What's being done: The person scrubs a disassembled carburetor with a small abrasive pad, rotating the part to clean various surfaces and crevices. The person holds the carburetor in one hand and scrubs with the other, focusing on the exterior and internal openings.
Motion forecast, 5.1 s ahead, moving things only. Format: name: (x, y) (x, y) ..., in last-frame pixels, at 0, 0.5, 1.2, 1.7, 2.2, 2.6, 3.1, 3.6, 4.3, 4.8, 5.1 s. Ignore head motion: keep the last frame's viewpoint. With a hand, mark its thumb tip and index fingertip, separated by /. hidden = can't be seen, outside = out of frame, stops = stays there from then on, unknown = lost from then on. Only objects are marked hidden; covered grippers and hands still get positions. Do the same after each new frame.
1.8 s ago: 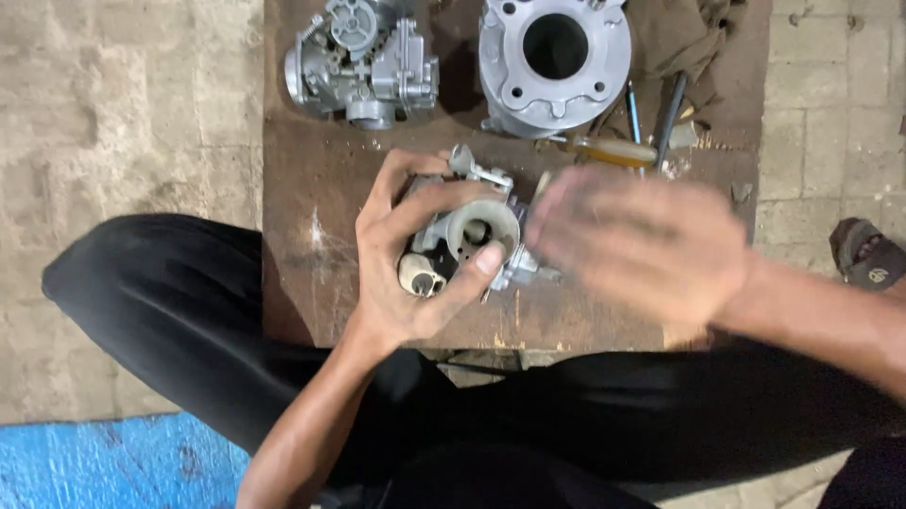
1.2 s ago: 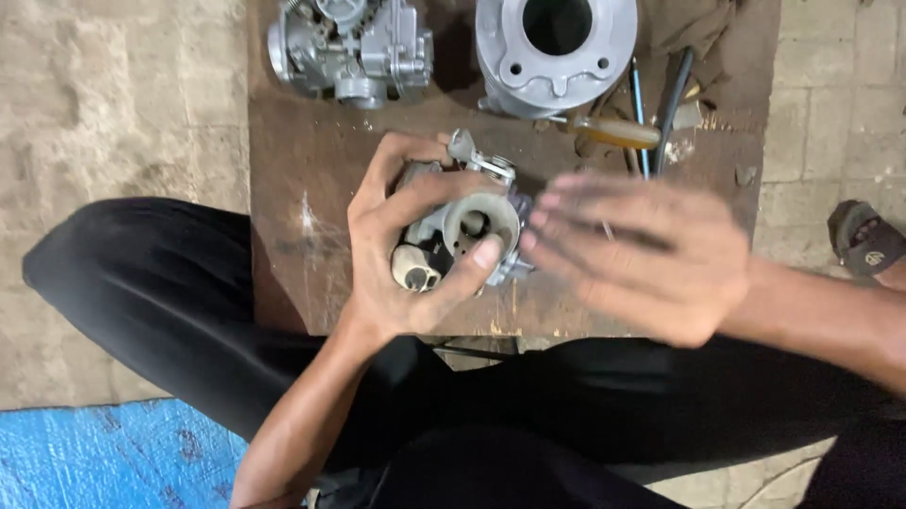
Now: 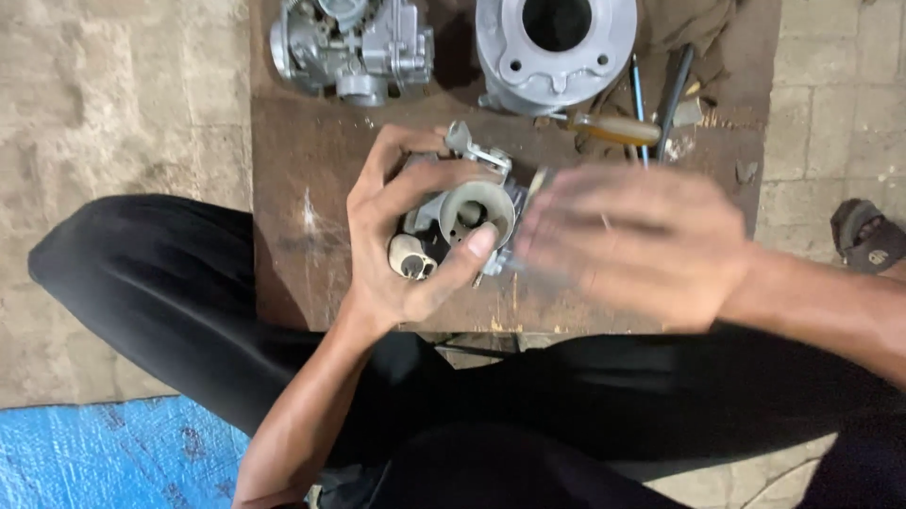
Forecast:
small gray abrasive pad: (532, 219) (531, 228) (545, 210) (535, 219) (532, 233) (529, 233) (524, 239) (527, 236) (517, 262) (514, 260) (534, 221)
right hand: (534, 243)/(518, 242) (535, 248)/(522, 244) (552, 242)/(552, 230) (537, 242)/(523, 244) (535, 224)/(522, 254) (538, 218)/(536, 220) (525, 258)/(516, 265) (531, 247)/(519, 268) (513, 300)/(504, 302) (510, 296)/(501, 298) (535, 242)/(526, 257)

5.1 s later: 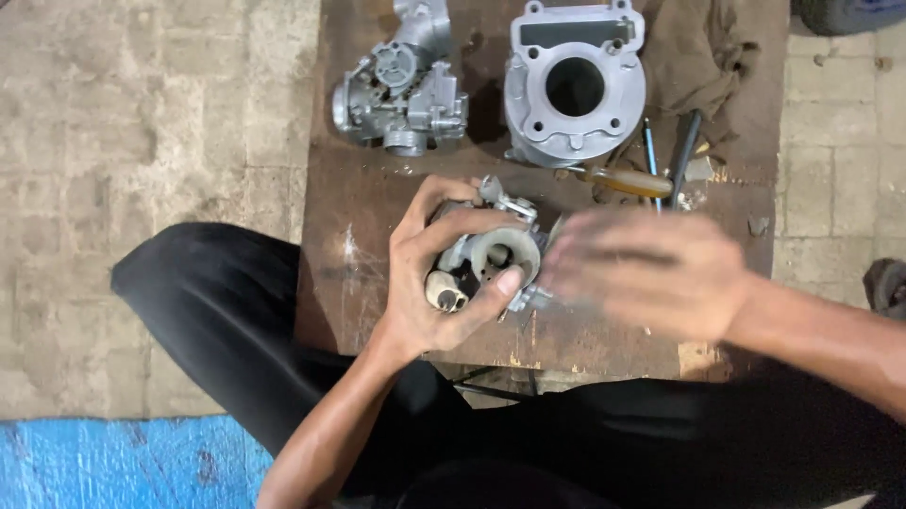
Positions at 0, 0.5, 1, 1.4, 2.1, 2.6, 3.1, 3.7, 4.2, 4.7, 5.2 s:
gray metal carburetor with cream plastic connector: (493, 256) (492, 250) (490, 251) (491, 252) (492, 261) (497, 270) (492, 262) (490, 251) (488, 247) (482, 238) (476, 233)
small gray abrasive pad: (552, 257) (548, 259) (552, 261) (539, 290) (592, 199) (559, 265) (554, 265) (550, 266) (545, 255) (536, 247) (536, 240)
left hand: (516, 283)/(516, 228) (514, 279)/(516, 225) (515, 276)/(514, 222) (515, 281)/(515, 226) (507, 295)/(514, 235) (513, 304)/(518, 242) (508, 294)/(515, 232) (511, 281)/(512, 220) (510, 275)/(505, 215) (504, 261)/(498, 202) (497, 252)/(486, 198)
right hand: (553, 277)/(544, 289) (548, 295)/(538, 296) (578, 314)/(554, 301) (558, 297)/(546, 303) (605, 203)/(597, 208) (567, 287)/(552, 289) (558, 298)/(543, 301) (558, 280)/(544, 280) (545, 277)/(542, 281) (536, 278)/(527, 278) (535, 261)/(525, 262)

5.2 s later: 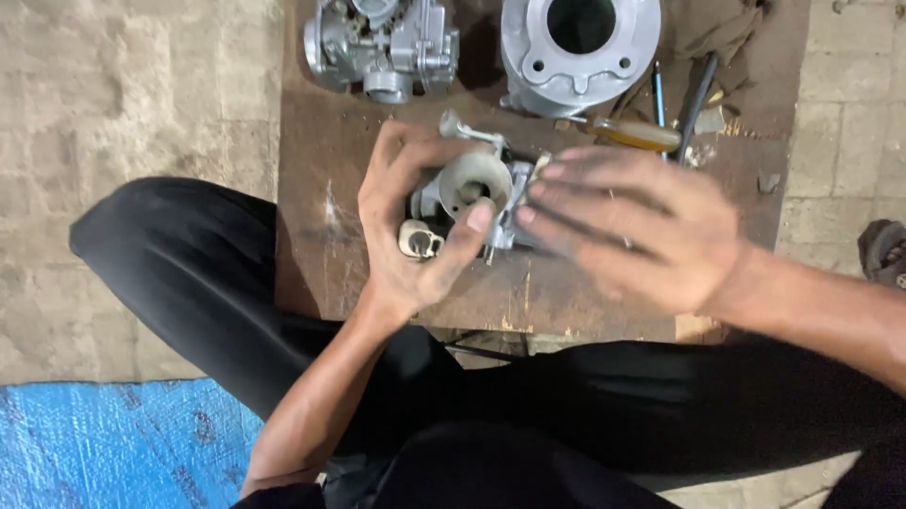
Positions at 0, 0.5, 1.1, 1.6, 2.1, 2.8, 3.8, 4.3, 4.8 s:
gray metal carburetor with cream plastic connector: (469, 194) (489, 207) (483, 212) (486, 216) (486, 223) (493, 225) (478, 197) (464, 183) (482, 214)
small gray abrasive pad: (535, 202) (576, 202) (540, 234) (538, 248) (597, 140) (582, 142) (567, 117) (561, 158) (523, 217)
left hand: (492, 215)/(480, 154) (498, 239)/(499, 167) (498, 246)/(503, 174) (499, 253)/(505, 176) (494, 262)/(503, 185) (507, 278)/(514, 188) (450, 252)/(464, 145) (505, 251)/(433, 130) (525, 257)/(503, 184)
right hand: (533, 226)/(522, 226) (578, 196)/(558, 207) (543, 237)/(532, 249) (539, 247)/(530, 262) (600, 132)/(597, 134) (597, 136)/(583, 137) (569, 132)/(558, 115) (562, 168)/(563, 144) (532, 226)/(519, 220)

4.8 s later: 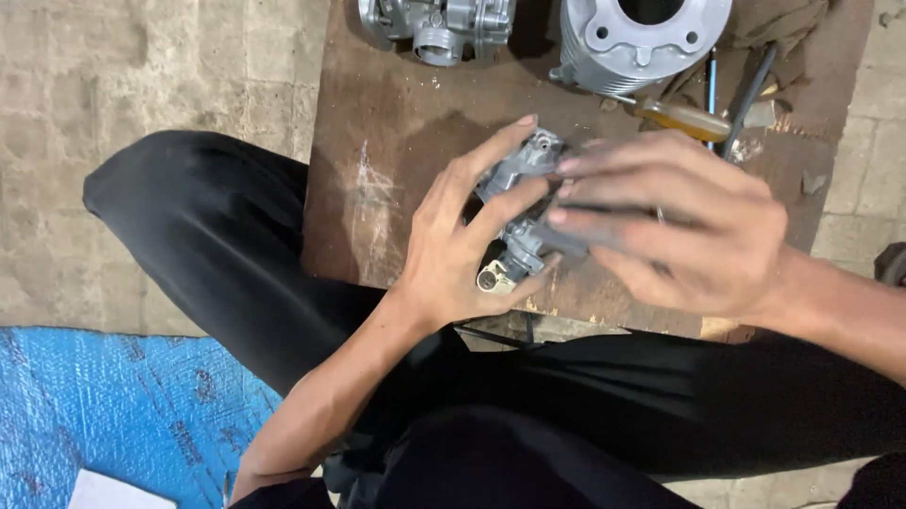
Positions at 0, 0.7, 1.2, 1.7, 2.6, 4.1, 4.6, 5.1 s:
gray metal carburetor with cream plastic connector: (518, 212) (520, 211) (518, 209) (519, 202) (512, 206) (509, 197) (512, 191) (516, 189)
small gray abrasive pad: (566, 219) (544, 256) (529, 275) (517, 284) (540, 242) (543, 237) (521, 260) (519, 268)
left hand: (556, 259)/(548, 183) (558, 270)/(547, 173) (559, 267)/(541, 173) (561, 283)/(540, 164) (565, 267)/(536, 162) (553, 255)/(530, 152) stops
right hand: (574, 230)/(564, 223) (544, 262)/(529, 266) (547, 281)/(534, 274) (533, 284)/(522, 283) (543, 254)/(536, 261) (562, 238)/(538, 240) (536, 265)/(523, 265) (533, 249)/(524, 262)

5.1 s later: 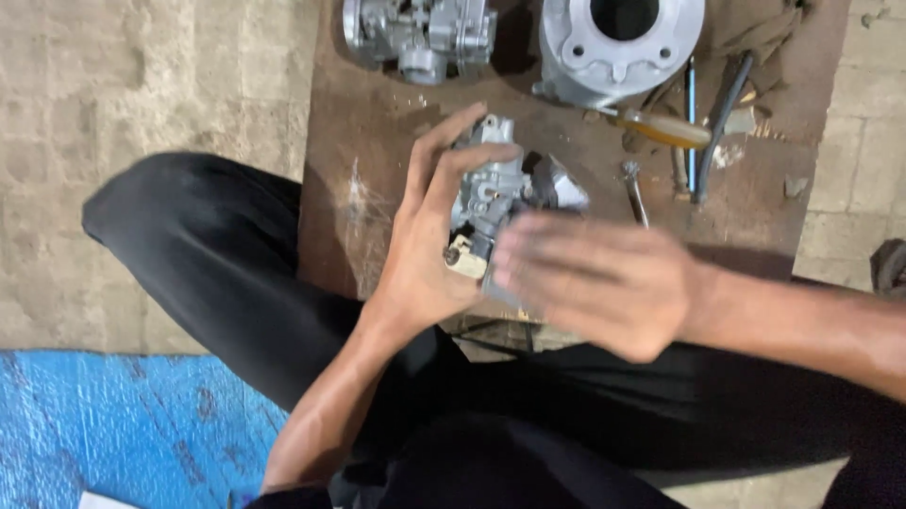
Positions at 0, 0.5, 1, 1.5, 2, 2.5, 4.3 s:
gray metal carburetor with cream plastic connector: (494, 194) (487, 195) (496, 194) (500, 202) (498, 211) (495, 202) (503, 218)
small gray abrasive pad: (501, 271) (554, 199) (499, 272) (502, 278) (514, 276) (519, 282) (564, 182)
left hand: (540, 254)/(510, 156) (523, 252)/(505, 149) (536, 256)/(506, 154) (535, 256)/(517, 166) (540, 257)/(526, 178) (544, 282)/(517, 170) (527, 275)/(514, 158)
right hand: (515, 252)/(505, 265) (573, 184)/(558, 179) (512, 269)/(495, 267) (518, 287)/(496, 281) (518, 292)/(506, 286) (517, 288)/(506, 289) (589, 176)/(567, 175)

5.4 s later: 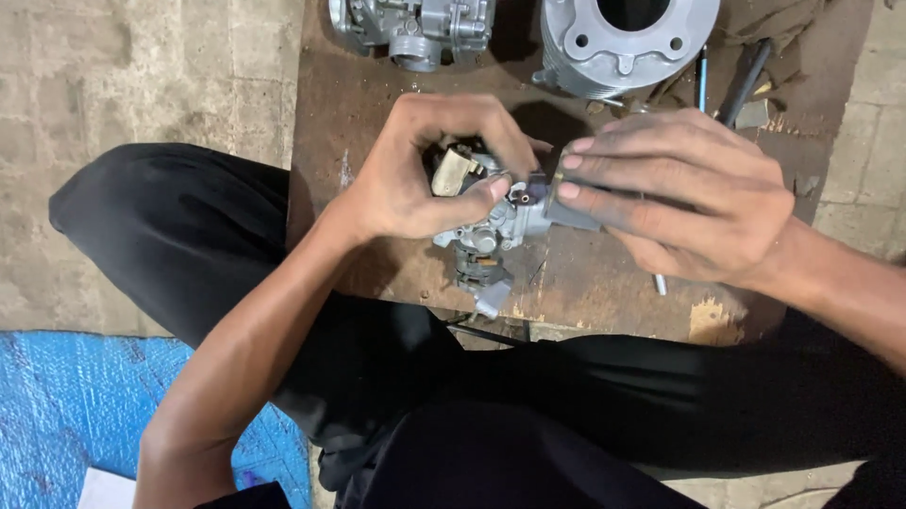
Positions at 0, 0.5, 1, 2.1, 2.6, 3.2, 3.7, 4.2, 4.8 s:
small gray abrasive pad: (571, 202) (530, 271) (519, 268) (524, 258) (530, 259) (535, 259) (533, 261) (539, 267) (528, 256)
left hand: (503, 197)/(513, 179) (519, 181)/(546, 163) (521, 177)/(529, 162) (507, 168)/(517, 154) (509, 173)/(519, 159) (510, 174)/(521, 159) (509, 177)/(521, 168) (504, 173)/(520, 153) (507, 172)/(523, 155)
right hand: (584, 200)/(574, 200) (532, 266)/(515, 275) (527, 264)/(505, 267) (532, 234)/(514, 243) (537, 241)/(523, 236) (532, 234)/(520, 239) (539, 237)/(524, 245) (543, 229)/(531, 250) (533, 228)/(521, 239)

